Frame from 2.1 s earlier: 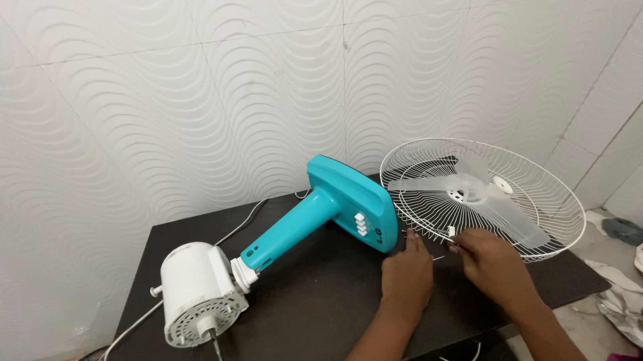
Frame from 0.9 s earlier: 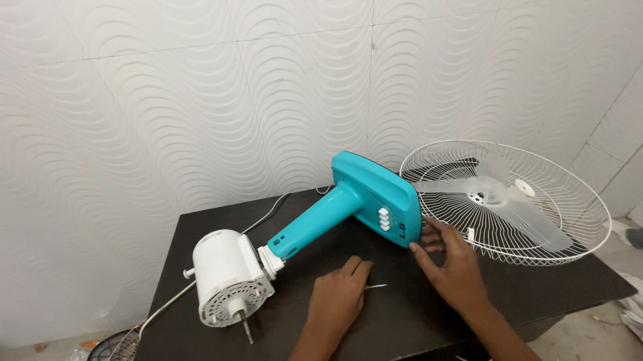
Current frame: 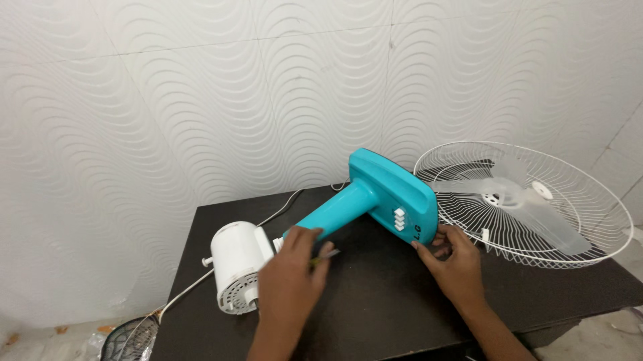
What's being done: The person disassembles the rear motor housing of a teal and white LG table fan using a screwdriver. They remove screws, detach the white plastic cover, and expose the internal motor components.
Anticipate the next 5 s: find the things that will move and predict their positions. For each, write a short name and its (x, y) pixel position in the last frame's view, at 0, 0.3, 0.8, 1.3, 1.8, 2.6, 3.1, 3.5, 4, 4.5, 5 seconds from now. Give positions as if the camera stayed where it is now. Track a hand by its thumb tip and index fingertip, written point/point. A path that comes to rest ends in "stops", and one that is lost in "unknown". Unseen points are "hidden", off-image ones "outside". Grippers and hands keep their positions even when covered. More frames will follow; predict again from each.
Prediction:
yellow-handled screwdriver: (321, 259) (202, 251) (213, 283) (207, 274) (206, 278) (208, 290) (213, 299) (223, 304) (221, 300) (218, 307) (214, 316)
round white vented motor cover: (244, 295) (254, 292) (255, 287) (251, 284) (250, 286) (253, 284) (262, 284) (268, 286) stops
left hand: (329, 247)/(317, 233) (231, 242)/(219, 233) (261, 283)/(214, 249) (257, 275)/(207, 258) (257, 278)/(205, 262) (254, 277)/(212, 276) (254, 285)/(232, 293) (260, 292)/(238, 288) (258, 293)/(237, 289) (257, 300)/(233, 306) (255, 310)/(235, 314)
right hand: (416, 246)/(431, 232) (414, 249)/(445, 219) (407, 241)/(427, 222) (403, 244)/(423, 232) (404, 249)/(424, 232) (403, 237)/(421, 215) (324, 272)/(321, 254) (283, 279)/(283, 255) (287, 272)/(287, 259) (291, 280)/(292, 260) (280, 319)/(286, 266)

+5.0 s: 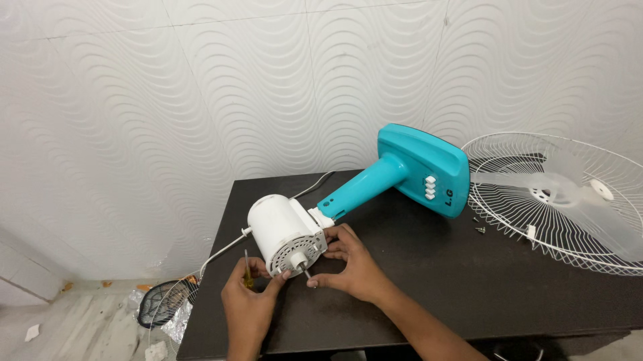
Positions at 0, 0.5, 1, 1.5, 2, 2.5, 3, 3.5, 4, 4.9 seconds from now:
round white vented motor cover: (297, 256) (300, 256) (295, 250) (290, 242) (291, 242) (292, 244) (291, 245) (294, 244) (294, 245) (298, 251)
left hand: (287, 273)/(268, 275) (290, 273)/(272, 277) (284, 264)/(267, 262) (277, 254)/(273, 270) (291, 262)/(276, 265) (293, 262)/(275, 266) (293, 265)/(275, 266) (295, 265)/(276, 268) (295, 264)/(280, 264) (284, 263)/(269, 259)
right hand: (310, 284)/(318, 237) (310, 286)/(319, 238) (317, 246)/(323, 241) (315, 239)/(319, 235) (311, 245)/(319, 239) (308, 248)/(319, 245) (308, 249)/(322, 248) (308, 249)/(323, 246) (310, 248)/(322, 236) (312, 250)/(326, 249)

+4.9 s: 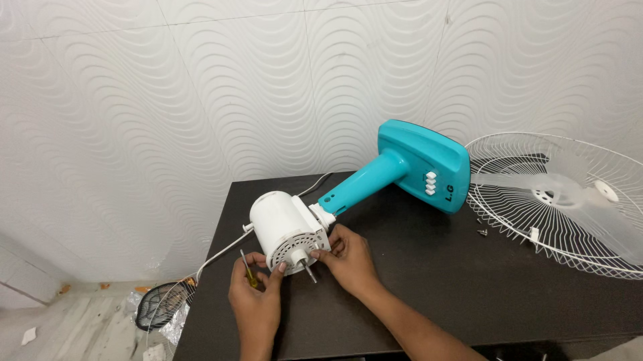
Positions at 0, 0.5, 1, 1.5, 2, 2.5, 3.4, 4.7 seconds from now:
yellow-handled screwdriver: (249, 273) (248, 271) (263, 257) (263, 254) (247, 271) (247, 274) (248, 273) (254, 275)
left hand: (284, 265)/(269, 262) (280, 262)/(266, 259) (283, 253)/(272, 243) (285, 254)/(271, 246) (281, 263)/(267, 262) (287, 272)/(270, 266) (282, 272)/(268, 270) (276, 262)/(260, 242)
right hand: (312, 252)/(326, 251) (335, 238)/(352, 214) (296, 252)/(299, 228) (297, 245)/(302, 232) (306, 248)/(304, 227) (308, 278)/(323, 225) (305, 290)/(321, 228) (319, 237)/(315, 218)

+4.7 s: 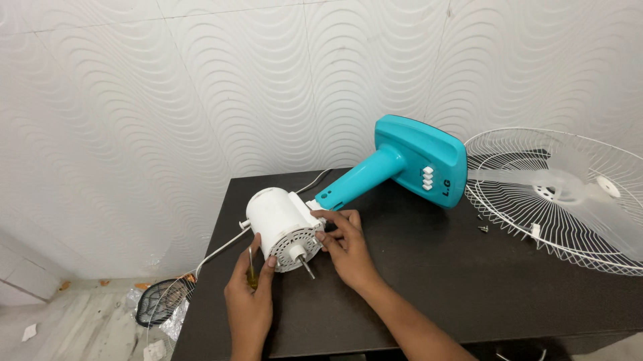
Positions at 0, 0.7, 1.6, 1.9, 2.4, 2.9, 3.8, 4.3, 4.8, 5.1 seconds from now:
yellow-handled screwdriver: (252, 271) (388, 235) (352, 190) (321, 199) (270, 215) (254, 265) (257, 260) (255, 261) (258, 260) (262, 263)
round white vented motor cover: (296, 249) (293, 248) (293, 248) (307, 243) (300, 242) (294, 250) (290, 233) stops
small white plastic piece: (535, 231) (535, 231) (540, 195) (462, 172) (565, 189) (540, 192) (542, 227) stops
left hand: (274, 258)/(258, 238) (398, 240)/(395, 222) (362, 208)/(351, 190) (332, 215)/(313, 185) (295, 209)/(283, 211) (281, 255)/(267, 249) (291, 251)/(269, 255) (288, 249)/(280, 267) (288, 249)/(281, 260) (290, 249)/(284, 258)
right hand: (316, 233)/(313, 214) (520, 201)/(524, 195) (531, 206)/(542, 190) (457, 185)/(461, 165) (550, 200)/(565, 186) (531, 198)/(540, 191) (306, 229)/(311, 230) (303, 233)/(304, 226) (304, 234)/(309, 237) (304, 233)/(309, 232)

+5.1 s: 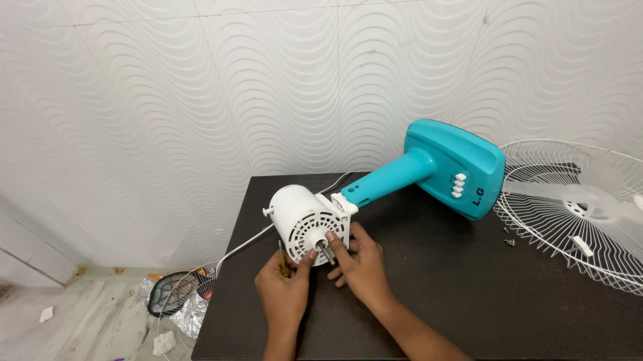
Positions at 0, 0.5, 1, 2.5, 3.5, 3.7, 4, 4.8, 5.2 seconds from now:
yellow-handled screwdriver: (283, 263) (287, 264) (278, 262) (280, 259) (266, 255) (266, 241) (276, 236) (282, 269) (283, 235)
round white vented motor cover: (318, 237) (319, 238) (324, 246) (330, 249) (387, 275) (394, 270) (424, 277) stops
white cylindrical motor housing: (297, 207) (297, 207) (301, 211) (302, 212) (301, 199) (301, 199) (301, 199) (313, 222) (314, 220)
left hand: (313, 251)/(305, 259) (313, 255)/(302, 265) (298, 248)/(290, 239) (297, 249)/(287, 246) (292, 251)/(280, 240) (290, 241)/(270, 227) (287, 234)/(282, 237) (294, 260)/(295, 250) (316, 274)/(306, 216)
right hand: (328, 235)/(332, 234) (337, 237)/(340, 230) (340, 240)/(343, 234) (325, 280)/(335, 233) (369, 266)/(379, 244) (374, 253)/(387, 229) (315, 262)/(334, 257) (338, 239)/(340, 239) (339, 239)/(339, 238)

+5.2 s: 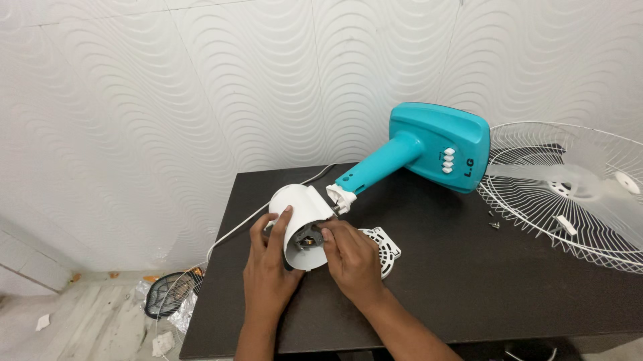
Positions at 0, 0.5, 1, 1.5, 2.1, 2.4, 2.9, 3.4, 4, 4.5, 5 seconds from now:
teal table fan body: (399, 151) (397, 148) (388, 143) (387, 145) (391, 145) stops
yellow-handled screwdriver: (268, 230) (265, 232) (262, 233) (258, 234) (264, 234) (262, 234) (255, 237) (267, 236) (281, 228) (294, 220) hidden
white cylindrical motor housing: (298, 213) (300, 209) (307, 218) (311, 220) (314, 220) (314, 220) (314, 223) (319, 223) (323, 224) (320, 225) (312, 227)
left hand: (305, 267)/(289, 209) (312, 249)/(295, 203) (282, 243)/(276, 200) (282, 240)/(275, 201) (284, 243)/(280, 212) (288, 242)/(283, 213) (288, 246)/(279, 215) (290, 245)/(283, 201) (288, 261)/(299, 192) (297, 249)/(302, 195) (298, 261)/(299, 201)
right hand: (323, 230)/(324, 230) (339, 226)/(332, 224) (354, 219)/(342, 222) (361, 236)/(362, 245) (307, 262)/(338, 232) (317, 250)/(338, 232) (316, 256)/(341, 232) (360, 261)/(359, 221) (353, 248)/(362, 229) (356, 237)/(366, 238) (360, 236)/(368, 241)

